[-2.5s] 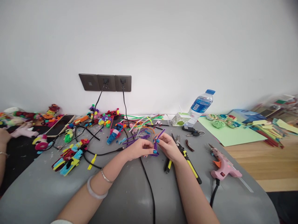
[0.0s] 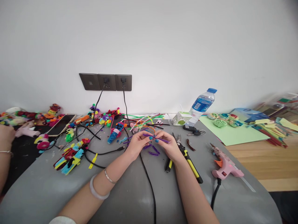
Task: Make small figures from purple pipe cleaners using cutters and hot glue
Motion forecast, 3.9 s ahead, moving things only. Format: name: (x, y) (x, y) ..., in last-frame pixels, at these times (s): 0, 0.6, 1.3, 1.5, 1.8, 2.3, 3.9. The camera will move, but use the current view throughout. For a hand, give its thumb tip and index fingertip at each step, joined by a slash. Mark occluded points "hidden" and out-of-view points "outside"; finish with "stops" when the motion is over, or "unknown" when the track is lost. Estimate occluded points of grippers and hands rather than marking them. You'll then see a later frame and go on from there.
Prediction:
pink hot glue gun with orange trigger: (226, 164) (226, 164) (226, 164) (226, 164) (226, 164) (226, 164) (249, 158)
left hand: (154, 137)/(152, 136) (152, 135)/(148, 134) (149, 138)/(152, 138) (149, 137)/(152, 138) (150, 138)/(150, 138) (149, 138)/(150, 138) (147, 137)/(149, 137)
right hand: (155, 140)/(156, 139) (158, 138)/(155, 136) (159, 134)/(158, 134) (160, 133)/(160, 134) (161, 133)/(161, 134) (160, 133)/(160, 135) (232, 171)/(251, 172)

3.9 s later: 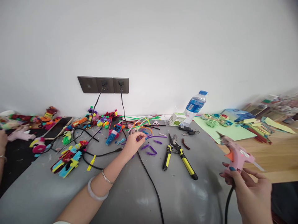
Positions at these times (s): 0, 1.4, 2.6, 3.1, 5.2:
pink hot glue gun with orange trigger: (237, 154) (174, 151) (173, 151) (172, 151) hidden
right hand: (223, 168)/(240, 168) (172, 157)/(166, 162) (171, 157)/(167, 163) (169, 157)/(166, 163) unknown

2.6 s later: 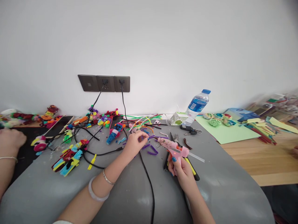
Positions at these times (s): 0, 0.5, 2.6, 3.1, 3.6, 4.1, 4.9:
long purple pipe cleaner: (155, 137) (154, 136) (155, 131) (158, 134) (158, 136) (159, 137) (160, 140)
pink hot glue gun with orange trigger: (175, 151) (174, 151) hidden (224, 164) stops
left hand: (146, 138)/(149, 138) (145, 138)/(148, 138) (145, 135)/(147, 135) (147, 138)/(150, 136) (147, 138)/(151, 137) (148, 140)/(153, 139) (151, 143)/(155, 144)

